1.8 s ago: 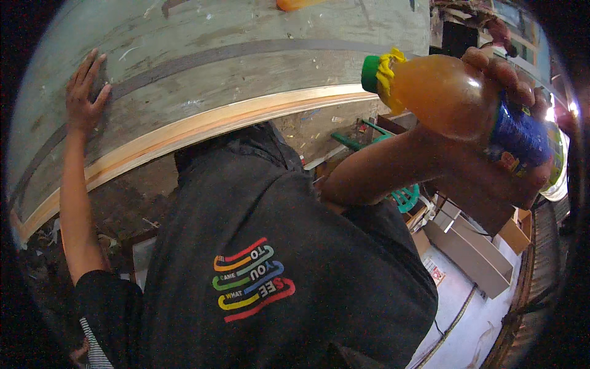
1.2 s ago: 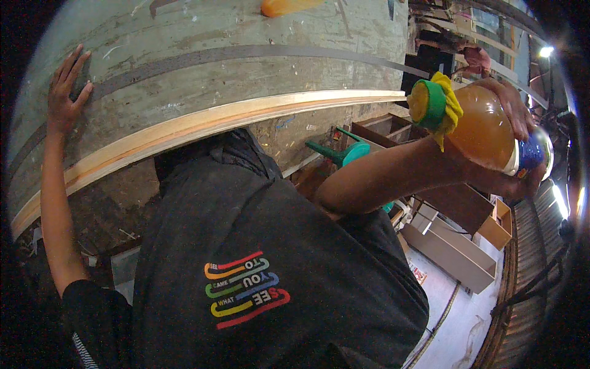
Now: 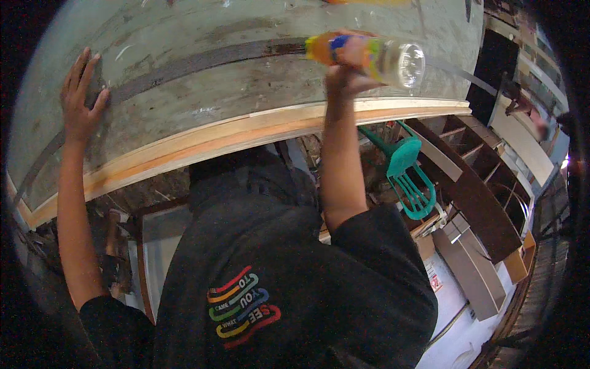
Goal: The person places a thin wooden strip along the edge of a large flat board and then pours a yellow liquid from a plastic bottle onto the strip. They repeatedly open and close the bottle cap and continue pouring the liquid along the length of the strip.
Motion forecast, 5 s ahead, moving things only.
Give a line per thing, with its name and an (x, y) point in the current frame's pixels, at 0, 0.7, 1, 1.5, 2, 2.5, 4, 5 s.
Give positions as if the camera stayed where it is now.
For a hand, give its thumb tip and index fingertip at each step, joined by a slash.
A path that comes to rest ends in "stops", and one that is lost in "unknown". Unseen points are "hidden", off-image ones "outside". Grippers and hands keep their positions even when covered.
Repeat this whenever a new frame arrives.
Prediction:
green-capped plastic bottle with blue label: (364, 55) (385, 54) (334, 44) (412, 60) (507, 155) (424, 66) (389, 74) (448, 69)
left hand: (100, 86)/(96, 54) (103, 86)/(96, 56) (103, 84)/(98, 55) (126, 53)/(94, 49) (132, 48)/(91, 51) (130, 56)/(89, 56) unknown
right hand: (386, 74)/(369, 32) (357, 41)/(387, 48) (292, 34)/(352, 47) (392, 52)/(427, 52) (511, 157)/(514, 129) (411, 51)/(427, 46) (390, 65)/(394, 50) (430, 67)/(435, 51)

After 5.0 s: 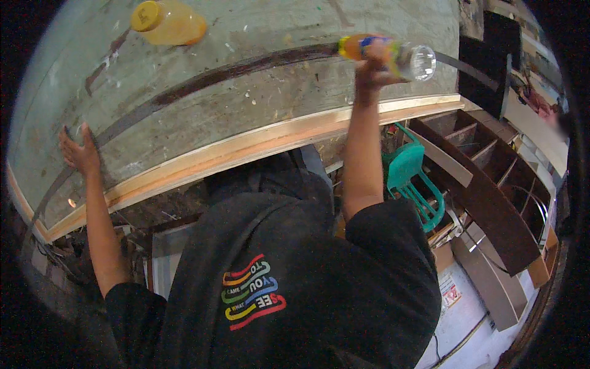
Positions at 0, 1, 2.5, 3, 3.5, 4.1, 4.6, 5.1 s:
green-capped plastic bottle with blue label: (389, 55) (220, 97) (238, 70) (255, 91) (357, 58) (255, 73) (221, 93) (301, 72)
right hand: (355, 61)/(368, 38) (196, 99)/(207, 74) (198, 91)/(207, 74) (225, 90)/(242, 71) (337, 52)/(358, 36) (219, 74)/(231, 59) (202, 101)/(216, 75) (266, 72)/(293, 43)

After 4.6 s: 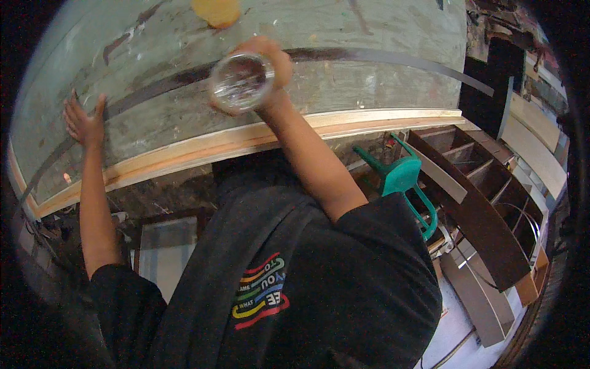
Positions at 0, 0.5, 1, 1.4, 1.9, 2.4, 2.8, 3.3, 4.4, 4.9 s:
green-capped plastic bottle with blue label: (242, 80) (321, 71) (415, 65) (401, 62) (342, 55) (368, 71) (423, 65) (424, 65) (440, 73) (396, 70)
right hand: (222, 85)/(240, 62) (287, 67)/(316, 43) (409, 70)/(410, 57) (408, 72)/(393, 46) (318, 46)/(365, 39) (335, 78)/(370, 53) (392, 50)/(403, 48) (418, 83)/(388, 50) (423, 57)/(437, 66) (385, 57)/(411, 56)

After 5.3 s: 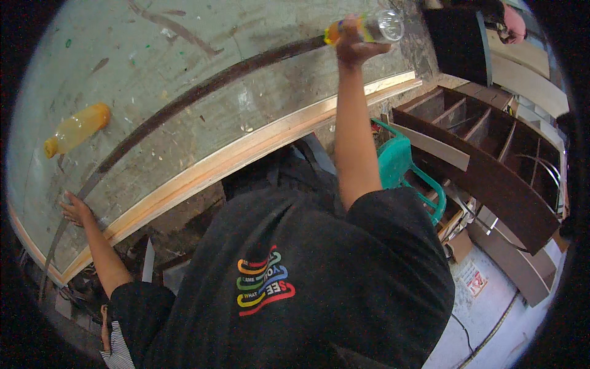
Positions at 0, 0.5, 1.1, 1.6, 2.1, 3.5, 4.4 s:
green-capped plastic bottle with blue label: (365, 30) (352, 39) (279, 57) (397, 27) (350, 38) (305, 49) (329, 44)
left hand: (68, 192)/(60, 204) (66, 193)/(59, 202) (74, 193)/(64, 195) (72, 192)/(63, 194) (67, 193)/(57, 197) (67, 187)/(58, 191) (62, 200)/(58, 206)
right hand: (342, 14)/(385, 24) (318, 27)/(364, 25) (240, 67)/(284, 38) (386, 10)/(403, 19) (324, 29)/(356, 30) (279, 47)/(309, 38) (299, 41)/(330, 34)

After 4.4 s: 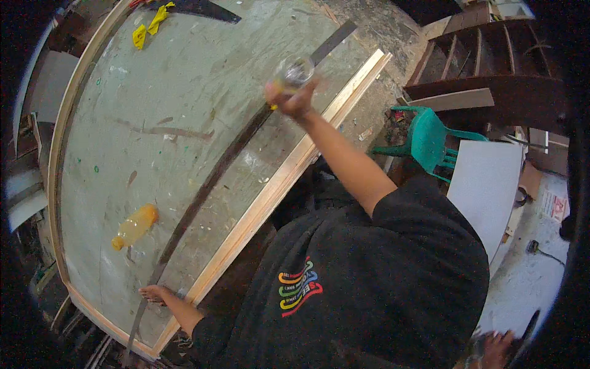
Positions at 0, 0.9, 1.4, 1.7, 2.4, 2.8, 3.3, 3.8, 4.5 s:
green-capped plastic bottle with blue label: (290, 77) (313, 49) (314, 54) (345, 46) (336, 57) (341, 41) (316, 65) (334, 59) (331, 58)
right hand: (266, 90)/(286, 69) (292, 53)/(310, 43) (285, 64)/(306, 47) (356, 31)/(353, 31) (308, 56)/(347, 34) (320, 35)/(343, 23) (316, 51)/(326, 43) (353, 29)/(330, 37) (344, 28)/(329, 35)

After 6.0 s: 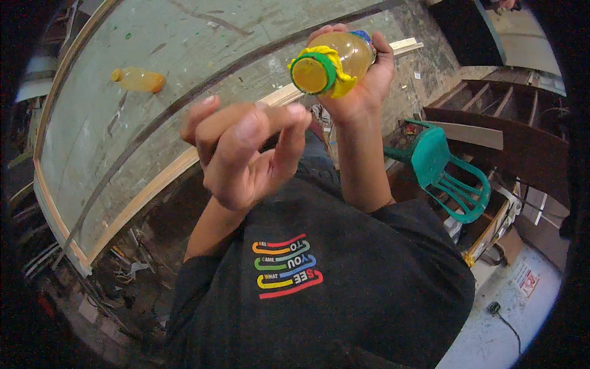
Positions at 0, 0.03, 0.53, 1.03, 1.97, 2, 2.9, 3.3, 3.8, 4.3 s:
green-capped plastic bottle with blue label: (341, 57) (342, 56) (370, 80) (417, 66) (277, 170) (278, 168) (295, 217) (304, 210) (286, 202) (297, 222)
left hand: (297, 116)/(275, 105) (296, 123)/(274, 117) (230, 170)/(224, 153) (224, 184)/(219, 180) (316, 172)/(289, 133) (313, 172)/(289, 136) (316, 242)/(336, 206) (317, 233)/(326, 188) (304, 235)/(310, 195) (309, 242)/(318, 180)
right hand: (384, 36)/(346, 26) (383, 36)/(347, 27) (400, 61)/(370, 55) (467, 68)/(436, 40) (299, 133)/(295, 129) (302, 138)/(305, 125) (306, 218)/(313, 194) (308, 229)/(309, 183) (322, 250)/(277, 156) (300, 279)/(261, 234)

